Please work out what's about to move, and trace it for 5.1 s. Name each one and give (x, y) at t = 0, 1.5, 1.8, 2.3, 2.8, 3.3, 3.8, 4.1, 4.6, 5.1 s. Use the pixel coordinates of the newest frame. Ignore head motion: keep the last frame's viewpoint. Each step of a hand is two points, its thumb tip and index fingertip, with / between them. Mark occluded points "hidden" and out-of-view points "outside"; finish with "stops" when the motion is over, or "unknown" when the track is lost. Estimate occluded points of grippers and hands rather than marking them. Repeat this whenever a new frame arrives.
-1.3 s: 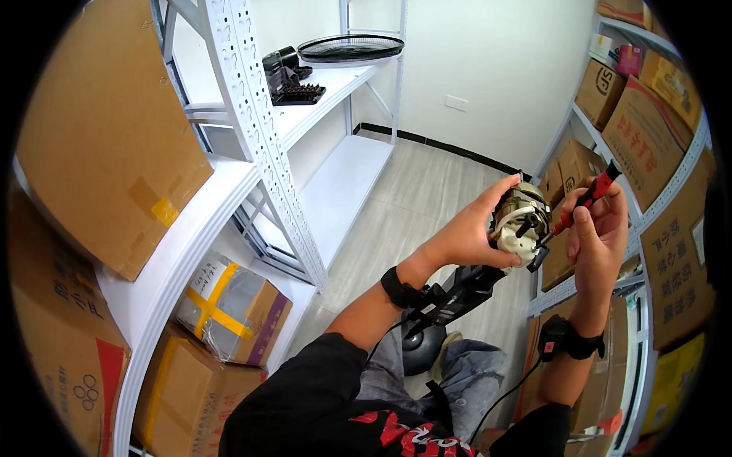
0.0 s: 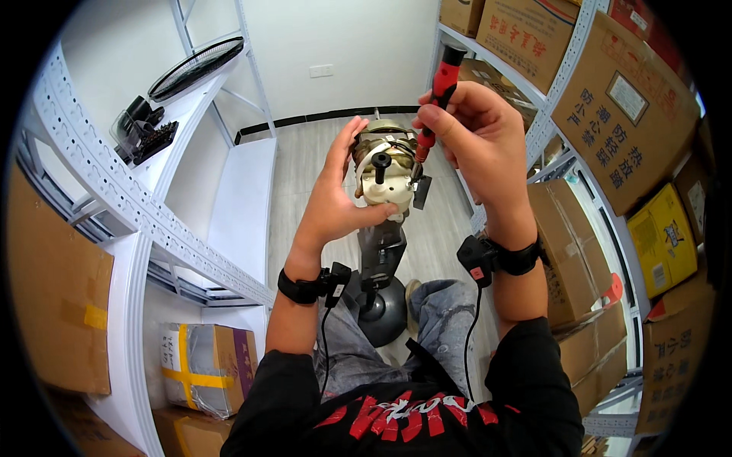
left hand: (393, 208)/(359, 119) (391, 207)/(358, 118) (393, 206)/(360, 119) (394, 207)/(361, 120) (396, 209)/(359, 119) (396, 207)/(362, 119) (398, 208)/(366, 121) (397, 207)/(366, 120) (396, 208)/(367, 121) (404, 202)/(385, 125)
right hand: (423, 112)/(422, 99) (437, 98)/(427, 59) (434, 74)/(422, 78) (429, 51)/(415, 111) (448, 51)/(412, 63) (441, 58)/(422, 61) (453, 68)/(436, 68) (461, 61)/(421, 60) (425, 84)/(405, 90) (461, 84)/(435, 69)

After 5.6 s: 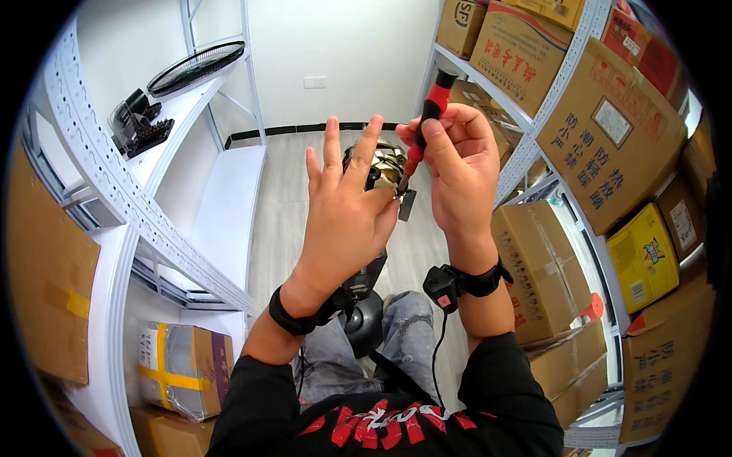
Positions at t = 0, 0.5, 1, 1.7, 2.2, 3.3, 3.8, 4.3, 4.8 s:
red and black screwdriver: (428, 123) (435, 129) (434, 128) (433, 127) (434, 132) (405, 127) (429, 120) (451, 193) (435, 202)
small metal screw: hidden hidden hidden hidden hidden hidden (394, 187) (384, 197) (330, 213)
left hand: (391, 205)/(388, 194) (392, 200)/(395, 190) (395, 199)/(394, 191) (392, 199)/(393, 189) (391, 197)/(393, 183) (394, 194)/(397, 180) (391, 191)/(387, 187) (374, 200)/(377, 195) (326, 217)/(326, 209)
right hand: (429, 119)/(436, 105) (430, 128)/(438, 108) (422, 132)/(431, 114) (420, 135)/(426, 111) (433, 135)/(432, 108) (410, 154)/(418, 126) (420, 147)/(430, 115) (418, 214)/(430, 192) (411, 218)/(420, 192)

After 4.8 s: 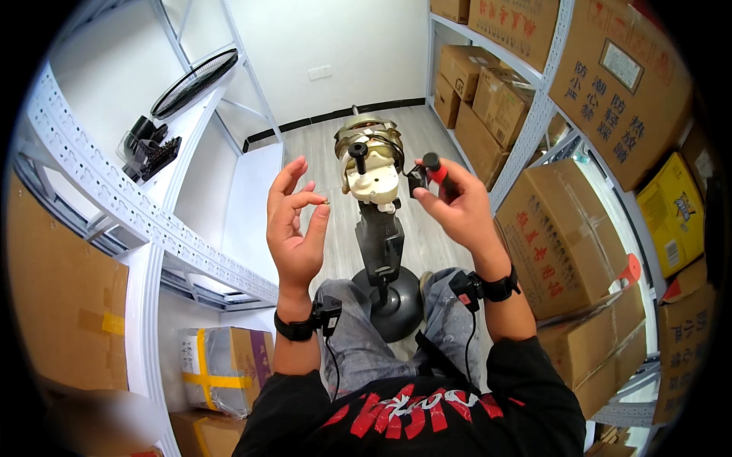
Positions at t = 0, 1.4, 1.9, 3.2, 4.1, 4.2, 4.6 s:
red and black screwdriver: (438, 174) (425, 157) (495, 222) hidden (511, 214) (504, 223) (481, 228)
small black capacitor: (417, 181) (413, 162) hidden hidden (417, 167) stops
left hand: (324, 206)/(323, 198) (304, 201)/(306, 197) (252, 207)/(253, 202) (165, 155)/(168, 153) (365, 169)/(323, 109) (384, 158)/(329, 104) (373, 150)/(334, 112)
right hand: (415, 194)/(421, 165) (423, 175)/(415, 125) (481, 231)/(475, 220) (496, 219)/(495, 212) (490, 217)/(491, 205) (485, 221)/(484, 212) (470, 225)/(467, 212)

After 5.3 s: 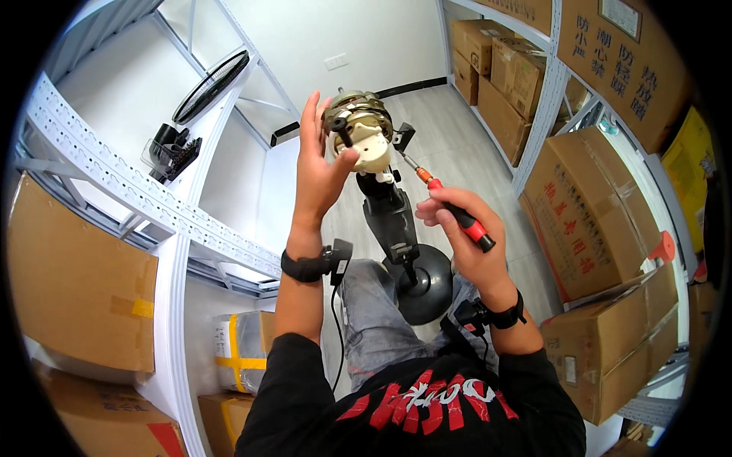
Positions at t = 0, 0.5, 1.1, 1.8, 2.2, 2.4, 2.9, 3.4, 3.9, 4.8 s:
red and black screwdriver: (453, 209) (465, 195) (477, 190) (461, 189) (427, 204) (423, 208) (423, 205) (430, 199) (424, 198) (435, 197)
left hand: (361, 149)/(316, 95) (374, 170)/(327, 109) (390, 158)/(327, 110) (393, 155)/(311, 104) (377, 150)/(315, 100) (366, 156)/(313, 102) (374, 156)/(321, 106) (385, 155)/(326, 108) (380, 154)/(321, 109) (376, 153)/(321, 108)
right hand: (435, 222)/(431, 195) (470, 222)/(464, 177) (476, 211)/(474, 179) (475, 220)/(459, 195) (433, 230)/(426, 192) (427, 230)/(420, 194) (427, 228)/(422, 192) (432, 222)/(428, 184) (430, 223)/(423, 182) (439, 221)/(430, 182)

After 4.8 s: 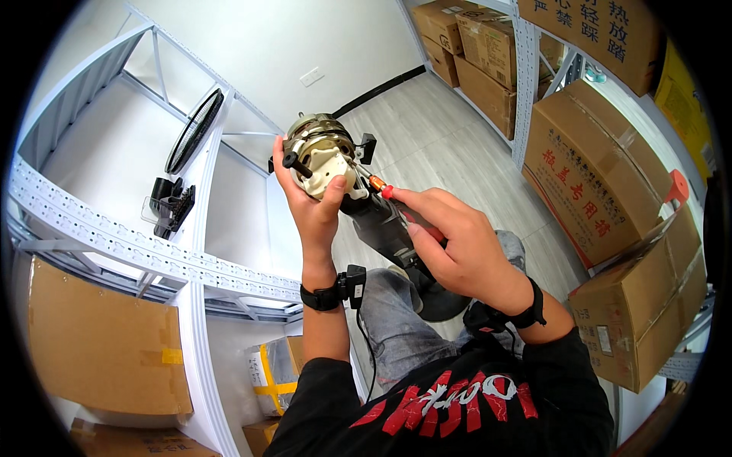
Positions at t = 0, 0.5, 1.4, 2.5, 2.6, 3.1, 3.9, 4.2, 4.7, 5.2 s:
red and black screwdriver: (407, 207) (406, 208) (404, 208) (417, 192) (413, 193) (401, 199) (400, 199) (406, 203) stops
left hand: (342, 173)/(283, 139) (342, 174)/(283, 139) (341, 174)/(282, 140) (356, 163)/(286, 136) (356, 164)/(286, 135) (346, 171)/(285, 138) (338, 177)/(283, 139) stops
right hand: (418, 230)/(399, 193) (419, 232)/(399, 195) (415, 232)/(396, 194) (416, 206)/(413, 181) (413, 208)/(410, 180) (405, 209)/(404, 190) (401, 221)/(403, 189) (407, 226)/(408, 195) (404, 219)/(405, 186) (412, 221)/(410, 194)

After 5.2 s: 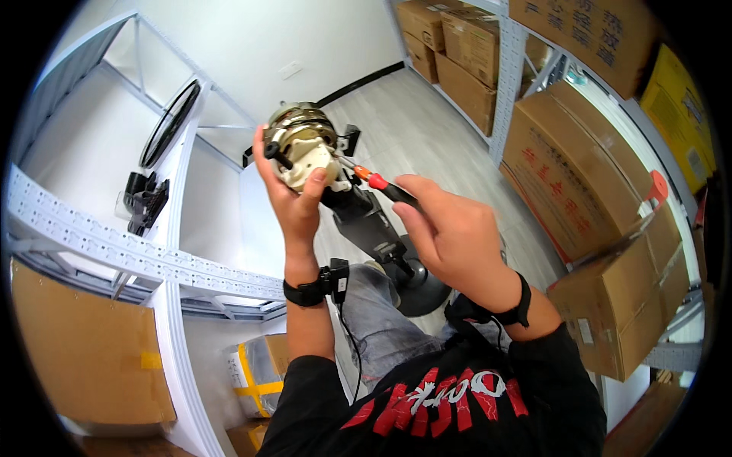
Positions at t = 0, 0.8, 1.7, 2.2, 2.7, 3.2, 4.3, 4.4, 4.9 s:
right hand: (402, 214)/(400, 186) (396, 205)/(397, 175) (406, 210)/(404, 185) (407, 204)/(407, 179) (406, 202)/(406, 178) (411, 211)/(408, 185) (416, 211)/(407, 186) stops

